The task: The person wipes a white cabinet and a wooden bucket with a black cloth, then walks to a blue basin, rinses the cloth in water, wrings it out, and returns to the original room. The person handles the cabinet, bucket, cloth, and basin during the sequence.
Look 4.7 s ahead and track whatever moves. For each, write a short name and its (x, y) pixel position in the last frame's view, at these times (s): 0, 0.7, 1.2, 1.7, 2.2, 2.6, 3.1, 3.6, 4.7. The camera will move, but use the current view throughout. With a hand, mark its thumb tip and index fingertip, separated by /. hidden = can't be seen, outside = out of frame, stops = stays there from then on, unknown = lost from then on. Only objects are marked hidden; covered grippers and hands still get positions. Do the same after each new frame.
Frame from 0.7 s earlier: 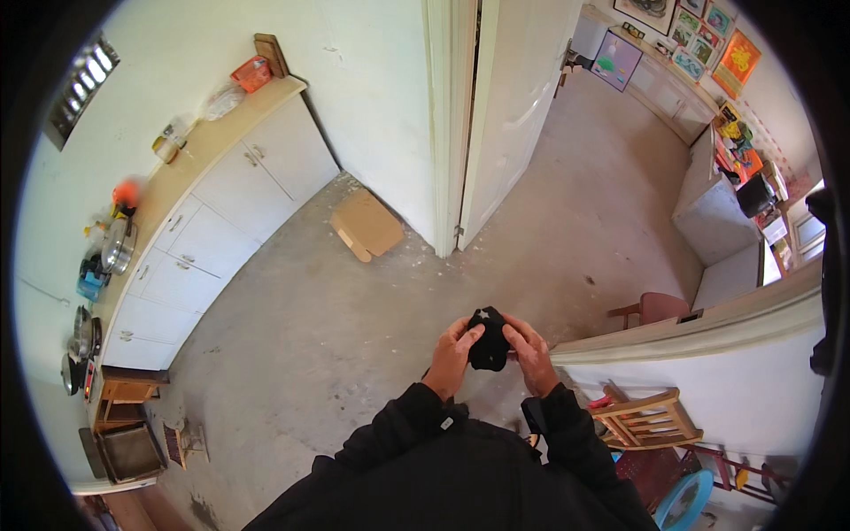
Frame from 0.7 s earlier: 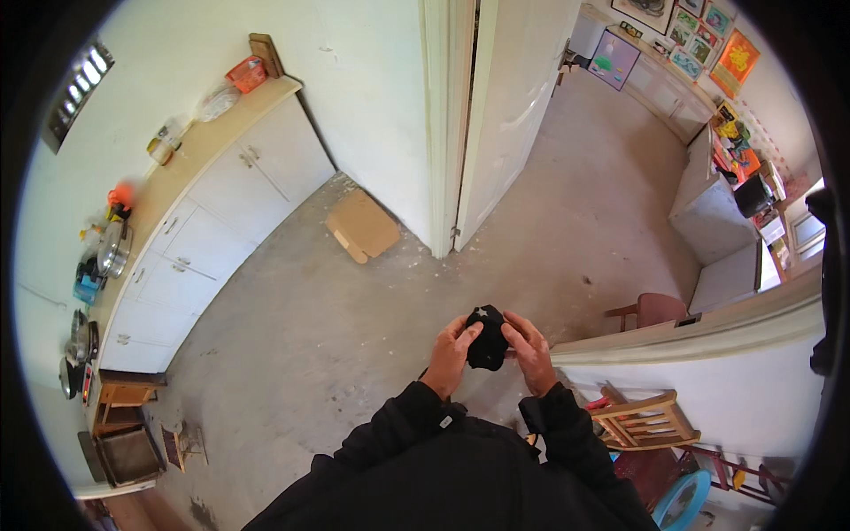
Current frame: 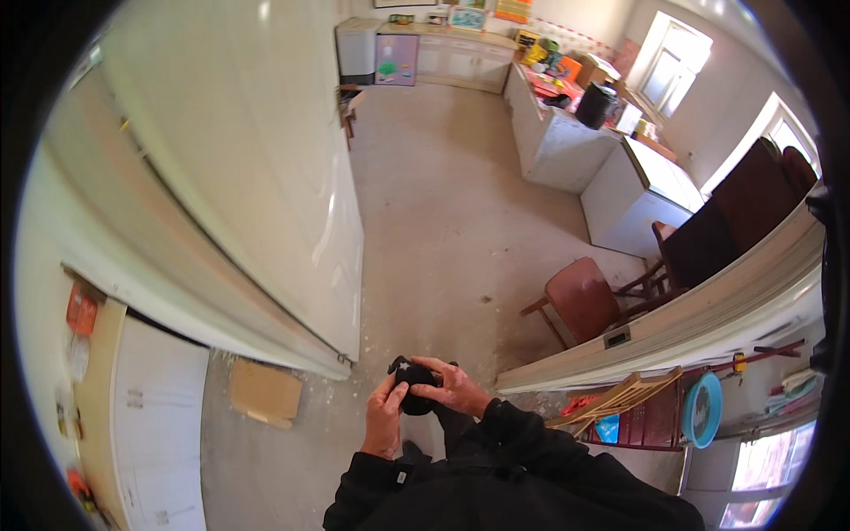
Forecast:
black cloth: (413, 385) (469, 238) (467, 183) (466, 158) (475, 153) (491, 155) (485, 139) (467, 129) (480, 125)
left hand: (403, 383)/(408, 373) (455, 232)/(453, 230) (459, 182)/(465, 178) (457, 148)/(466, 156) (469, 148)/(474, 151) (487, 151)/(491, 153) (480, 138)/(484, 140) (461, 127)/(464, 131) (473, 122)/(476, 126)
right hand: (416, 389)/(414, 361) (476, 236)/(470, 229) (475, 185)/(478, 180) (475, 158)/(475, 160) (482, 153)/(482, 156) (499, 154)/(499, 157) (491, 136)/(491, 139) (472, 126)/(472, 129) (485, 121)/(484, 124)

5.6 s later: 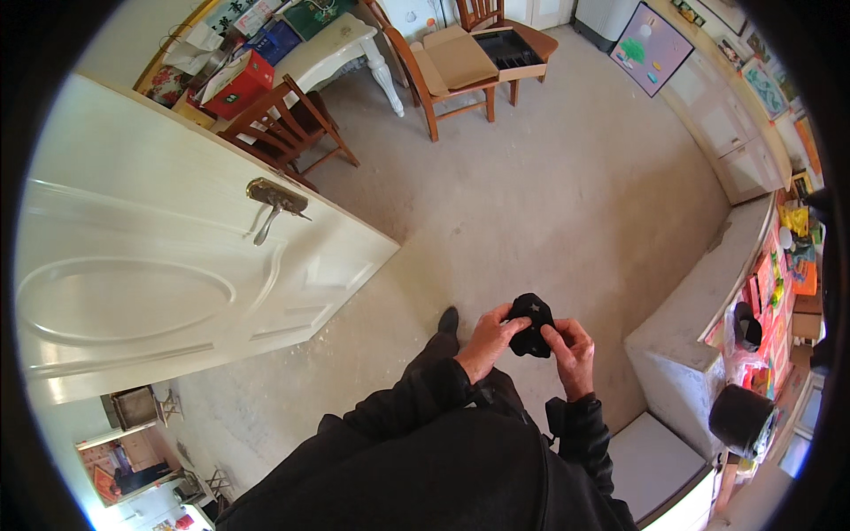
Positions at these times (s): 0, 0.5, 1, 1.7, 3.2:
black cloth: (530, 325) (538, 329) (552, 292) (568, 236) (552, 256)
left hand: (527, 317)/(531, 316) (534, 301)/(537, 313) (549, 290)/(543, 290) (553, 232)/(575, 235) (558, 264)/(560, 261)
right hand: (548, 329)/(547, 331) (553, 327)/(554, 332) (570, 299)/(579, 281) (599, 238)/(575, 228) (571, 231)/(541, 239)

